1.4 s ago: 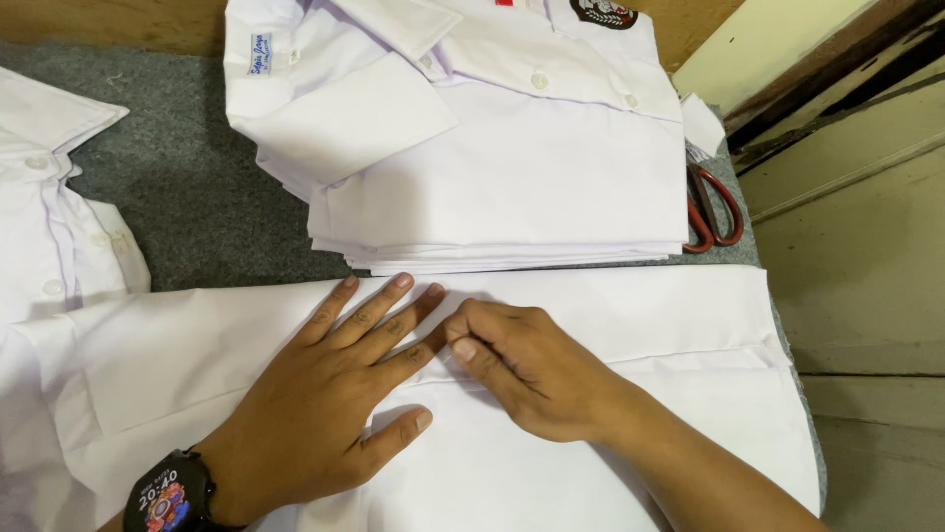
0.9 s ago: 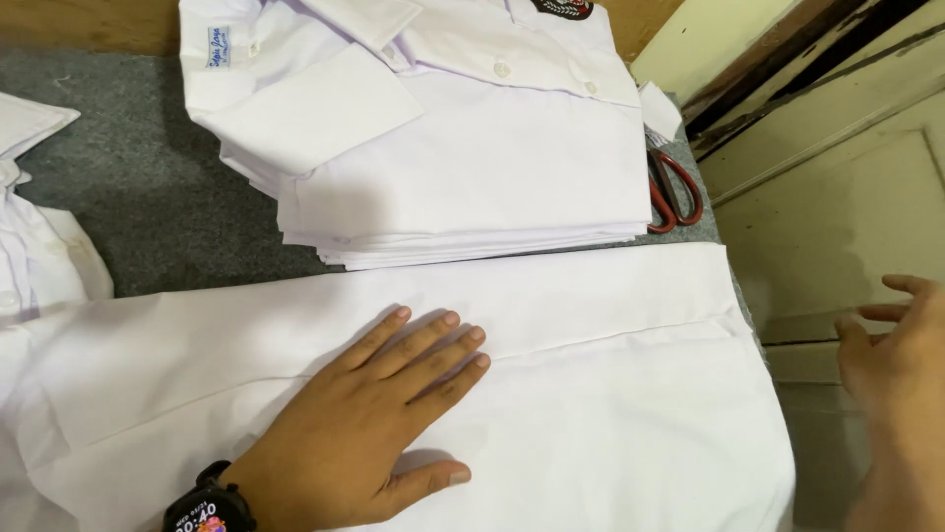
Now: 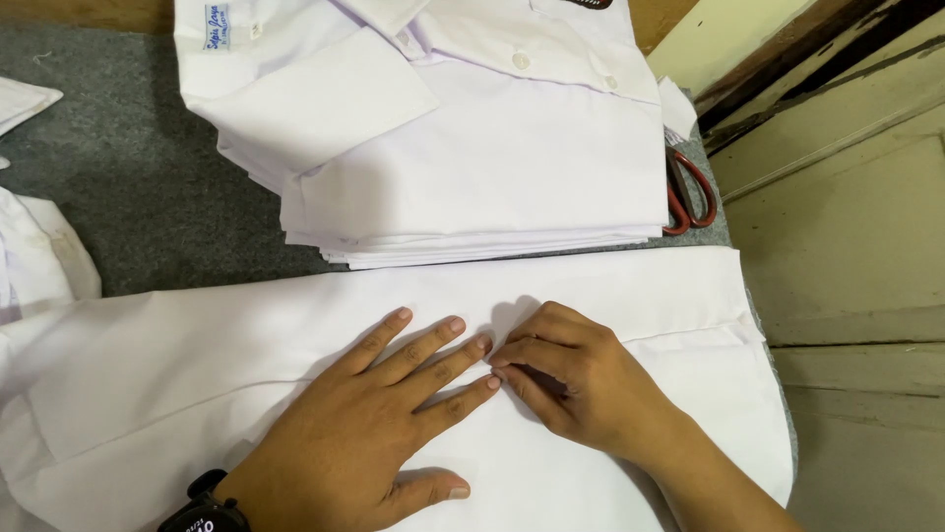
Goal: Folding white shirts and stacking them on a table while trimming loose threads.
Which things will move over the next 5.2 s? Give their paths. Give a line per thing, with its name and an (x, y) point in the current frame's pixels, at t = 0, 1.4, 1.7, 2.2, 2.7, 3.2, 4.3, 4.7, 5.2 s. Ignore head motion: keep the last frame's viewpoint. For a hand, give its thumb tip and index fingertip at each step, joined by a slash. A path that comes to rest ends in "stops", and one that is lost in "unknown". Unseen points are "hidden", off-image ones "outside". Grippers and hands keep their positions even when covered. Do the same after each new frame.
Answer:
white short-sleeved shirt: (428, 440) (428, 440) (428, 440) (428, 440) (428, 440) (428, 440) (428, 440) (456, 482) (439, 497)
left hand: (470, 489)/(499, 381) (458, 483)/(505, 379) (426, 411)/(431, 291) (314, 400)/(215, 285) (151, 377)/(104, 280) (288, 382)/(233, 271) (277, 381)/(247, 278) outside/(291, 514) outside
right hand: (499, 371)/(492, 364) (757, 378)/(728, 313) (673, 320)/(688, 253) (614, 335)/(636, 250) (590, 357)/(620, 272) (299, 320)/(292, 298) (742, 353)/(787, 318) outside/(358, 519) outside/(373, 479)

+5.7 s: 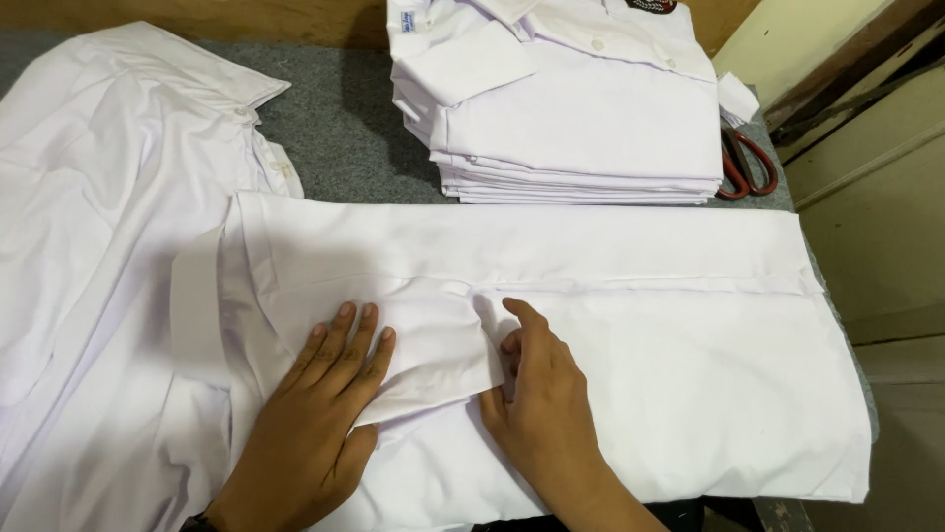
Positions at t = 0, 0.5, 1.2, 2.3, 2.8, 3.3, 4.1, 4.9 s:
left hand: (364, 426)/(396, 335) (455, 282)/(469, 241) (452, 297)/(466, 241) (409, 242)/(446, 232) (407, 229)/(438, 221) (287, 274)/(314, 233) (323, 247)/(328, 209) (444, 369)/(424, 264)
right hand: (488, 378)/(504, 312) (502, 385)/(488, 341) (480, 381)/(461, 359) (361, 461)/(336, 431) unknown

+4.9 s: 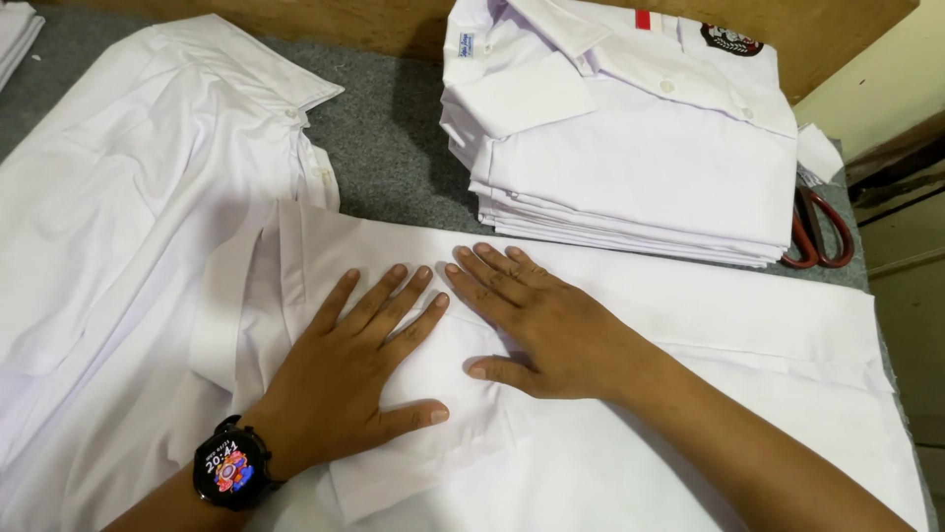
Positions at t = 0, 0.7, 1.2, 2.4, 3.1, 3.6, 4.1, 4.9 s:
white short-sleeved shirt: (554, 384) (542, 393) (537, 396) (556, 387) (551, 387) (552, 386) (551, 381) (544, 384)
left hand: (448, 414)/(444, 299) (451, 405)/(453, 305) (453, 450)/(449, 310) (342, 471)/(376, 429) (331, 438)/(355, 409) (334, 268)/(300, 220) (354, 274)/(359, 257) (430, 321)/(435, 250)
right hand: (467, 371)/(448, 272) (472, 445)/(481, 372) (504, 448)/(488, 388) (503, 391)/(437, 388) (495, 403)/(445, 382) (468, 301)/(494, 222) (470, 299)/(464, 266) (437, 330)/(439, 258)

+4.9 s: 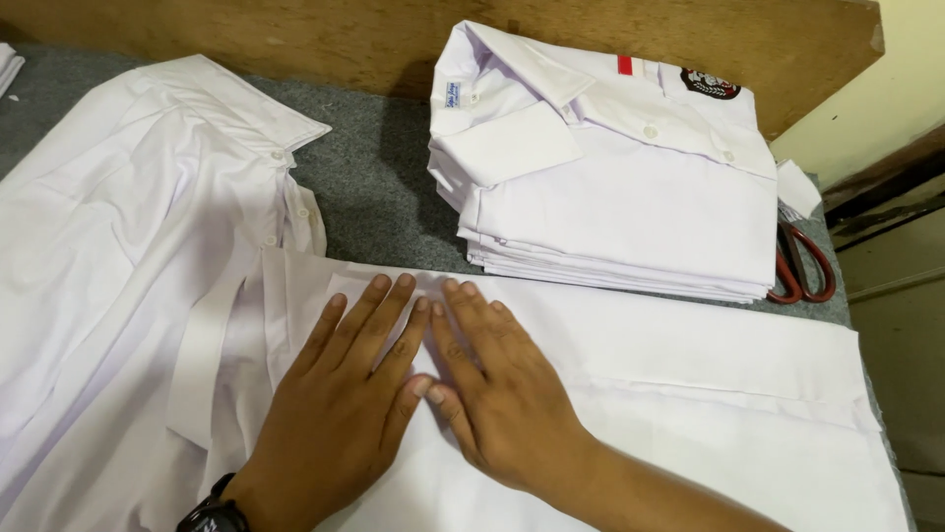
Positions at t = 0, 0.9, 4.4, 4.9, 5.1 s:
white short-sleeved shirt: (539, 432) (539, 432) (529, 456) (513, 447) (497, 424)
left hand: (422, 378)/(426, 305) (413, 373)/(403, 295) unknown
right hand: (428, 388)/(430, 312) (768, 369)/(794, 311) (884, 370)/(836, 384) (859, 360)/(882, 404) (858, 351)/(882, 393)

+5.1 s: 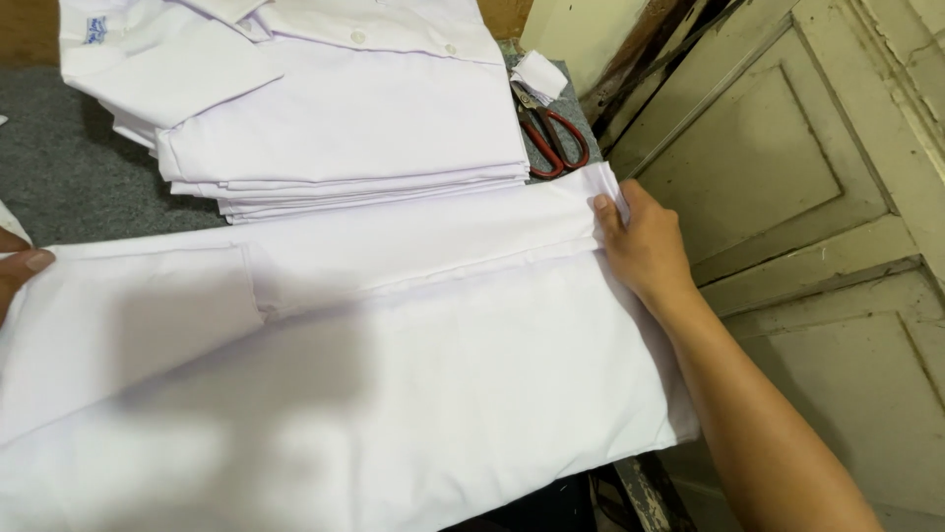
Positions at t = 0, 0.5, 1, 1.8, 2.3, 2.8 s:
left hand: (58, 260)/(53, 295) (183, 396)/(195, 278) (135, 398)/(170, 302) (155, 334)/(142, 264) (141, 331)/(34, 263) outside/(197, 455)
right hand: (602, 198)/(626, 226) (588, 281)/(542, 217) (604, 271)/(569, 224) (546, 241)/(580, 190) (549, 250)/(593, 191) (559, 409)/(555, 332)

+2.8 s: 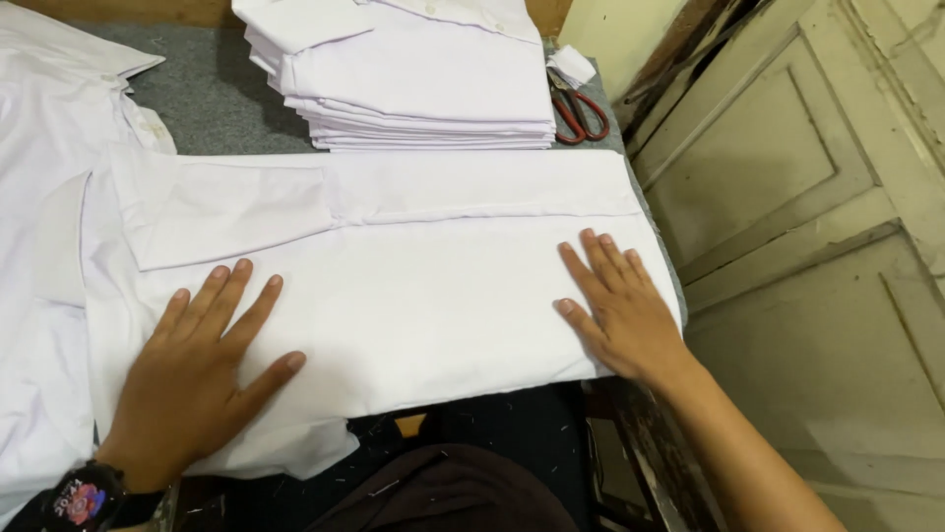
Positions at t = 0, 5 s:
right hand: (560, 303)/(563, 244) (749, 342)/(756, 360)

